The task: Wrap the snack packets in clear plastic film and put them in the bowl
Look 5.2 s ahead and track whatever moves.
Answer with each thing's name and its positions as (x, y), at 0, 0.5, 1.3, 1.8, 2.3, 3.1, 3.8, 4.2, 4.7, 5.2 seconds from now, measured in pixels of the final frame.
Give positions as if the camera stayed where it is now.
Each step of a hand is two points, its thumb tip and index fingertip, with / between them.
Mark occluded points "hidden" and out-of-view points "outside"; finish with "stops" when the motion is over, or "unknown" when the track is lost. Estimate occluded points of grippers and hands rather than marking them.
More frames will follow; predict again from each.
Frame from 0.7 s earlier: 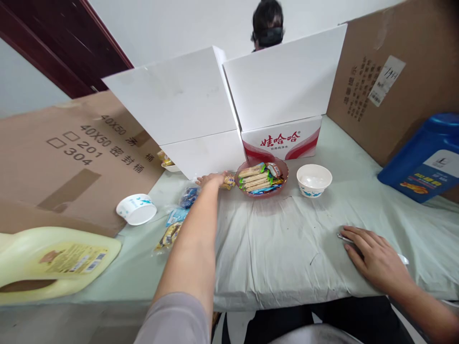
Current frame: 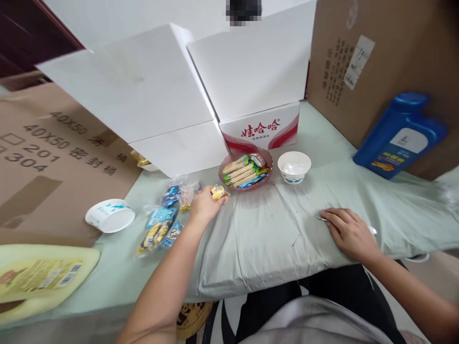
yellow and black snack packets: (218, 193) (275, 227) (265, 226) (264, 217) (272, 217) (270, 210) (270, 216) (267, 217) (264, 219) (276, 222)
clear plastic film sheet: (219, 193) (277, 225) (265, 226) (262, 215) (272, 216) (268, 225) (269, 227) (266, 222) (268, 237) (271, 251)
left hand: (225, 197)/(215, 191) (277, 245)/(276, 230) (263, 223)/(266, 219) (251, 217)/(251, 218) (267, 223)/(267, 215) (261, 218)/(263, 217) (260, 208)/(262, 207) (248, 196)/(248, 198) (243, 195)/(243, 198) (286, 231)/(280, 211)
right hand: (327, 223)/(320, 215) (330, 221)/(322, 215) (309, 216)/(300, 213) (279, 210)/(271, 206) (277, 216)/(276, 209) (286, 211)/(286, 209) (283, 208)/(285, 209) (280, 209)/(280, 200) (286, 231)/(288, 221) (285, 246)/(288, 227)

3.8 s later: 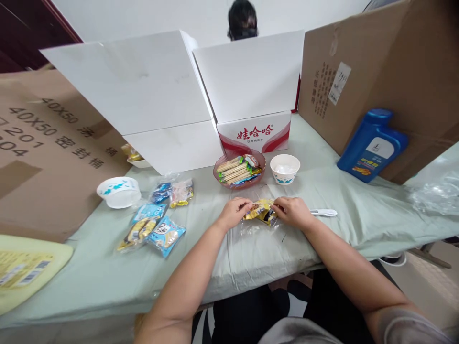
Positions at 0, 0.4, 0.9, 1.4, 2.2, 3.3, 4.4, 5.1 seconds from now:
yellow and black snack packets: (261, 211) (257, 213) (255, 215) (266, 217) (264, 224) (245, 169) (232, 154) (232, 154)
clear plastic film sheet: (259, 222) (256, 217) (258, 233) (260, 246) (266, 240) (262, 233) (266, 238) (266, 227)
left hand: (252, 205)/(253, 205) (240, 194)/(240, 197) (235, 194)/(235, 196) (275, 227)/(270, 208) (262, 241)/(262, 211) (239, 179)/(240, 162) (258, 241)/(259, 242) (243, 273)/(246, 264)
right hand: (273, 206)/(275, 207) (270, 206)/(271, 198) (276, 228)/(278, 219) (274, 242)/(277, 224) (279, 245)/(276, 207) (276, 247)/(276, 212) (282, 238)/(276, 217) (312, 255)/(303, 239)

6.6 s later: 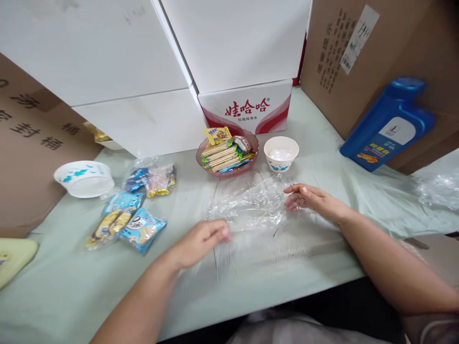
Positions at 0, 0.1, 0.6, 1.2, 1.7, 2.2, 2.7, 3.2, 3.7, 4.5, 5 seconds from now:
clear plastic film sheet: (250, 206) (250, 206) (252, 215) (252, 217) (256, 213) (257, 215) (252, 216) (252, 219) (252, 212) stops
left hand: (229, 229)/(226, 242) (221, 213)/(216, 228) (217, 216)/(212, 214) (209, 208)/(208, 214) (232, 214)/(232, 211) (228, 218)/(232, 206) (249, 256)/(263, 234) (227, 257)/(228, 250) (213, 218)/(212, 221) (221, 209)/(223, 206) (238, 222)/(240, 210)
right hand: (298, 189)/(285, 195) (295, 196)/(282, 193) (285, 213)/(284, 188) (288, 195)/(283, 187) (284, 198)/(282, 193) (283, 199)/(280, 194) (282, 205)/(276, 202) (289, 244)/(283, 233) (291, 209)/(290, 214) (280, 230)/(274, 214) (298, 226)/(292, 233)

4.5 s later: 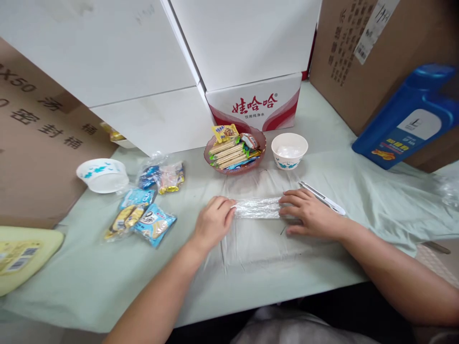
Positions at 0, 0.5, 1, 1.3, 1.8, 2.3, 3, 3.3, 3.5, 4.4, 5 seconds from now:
clear plastic film sheet: (257, 208) (259, 211) (287, 240) (287, 233) (280, 231) (273, 226) (273, 227) (272, 227) (268, 226) (266, 218) (284, 142)
left hand: (229, 205)/(231, 202) (245, 219)/(247, 207) (275, 273)/(291, 269) (275, 272)/(290, 257) (268, 242)/(264, 245) (262, 232)/(259, 233) (269, 249)/(271, 248) (259, 237)/(268, 236) (258, 232)/(265, 220) (262, 227)/(264, 215) (264, 229)/(264, 215)
right hand: (288, 228)/(282, 212) (307, 225)/(300, 231) (286, 212)/(281, 211) (287, 207)/(283, 202) (286, 203)/(287, 204) (279, 222)/(275, 217) (276, 257)/(261, 224) (280, 241)/(271, 243) (276, 233)/(271, 222) (273, 227)/(265, 219) (290, 151)/(284, 151)

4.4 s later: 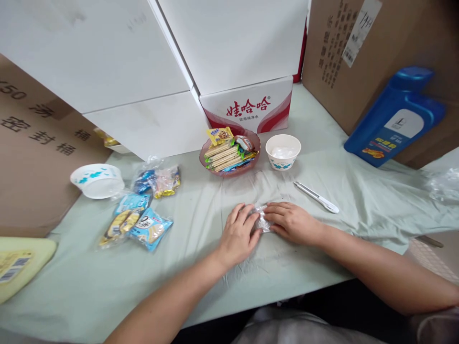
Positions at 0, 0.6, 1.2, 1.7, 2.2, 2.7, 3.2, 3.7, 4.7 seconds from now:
clear plastic film sheet: (263, 219) (278, 143) hidden hidden (283, 154) stops
orange and yellow snack stick packets: (166, 182) (166, 182) (166, 182) (185, 174) (250, 207) (253, 201) (259, 209) stops
clear plastic film sheet: (166, 180) (166, 180) (166, 180) (184, 173) (250, 207) (254, 201) (258, 209) (258, 210) (260, 229)
white utility knife: (317, 197) (317, 197) (317, 197) (317, 197) (317, 197) (306, 191) (305, 191) (328, 185) (328, 185)
left hand: (258, 228)/(261, 216) (260, 230)/(260, 216) (208, 192)/(206, 187) (193, 184)/(197, 181) (248, 216)/(257, 212) (244, 210)/(252, 206) (232, 208)/(231, 207) (242, 217)/(247, 205) (244, 228)/(248, 229)
right hand: (270, 227)/(262, 220) (283, 152)/(278, 152) unknown

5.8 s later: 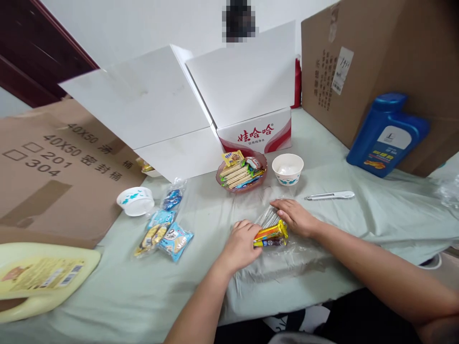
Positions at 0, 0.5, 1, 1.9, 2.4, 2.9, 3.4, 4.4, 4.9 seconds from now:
orange and yellow snack stick packets: (270, 235) (244, 166) (253, 168) stops
clear plastic film sheet: (271, 247) (271, 247) (271, 247) (269, 235) (264, 225) (258, 220) (262, 227) (265, 224) (264, 222)
left hand: (258, 243)/(263, 234) (242, 186)/(234, 170) (255, 178)/(256, 162) (253, 241)/(249, 222) (240, 258)/(240, 260) (233, 230)/(229, 229) (231, 231)/(229, 231) (257, 245)/(259, 246) (260, 234)/(265, 231)
right hand: (277, 212)/(269, 205) (274, 216)/(269, 207) (274, 218)/(269, 208) (287, 216)/(283, 198) (297, 233)/(284, 218) (291, 206)/(283, 201) (298, 210)/(290, 206) (293, 207)/(288, 206) (292, 206)/(288, 206)

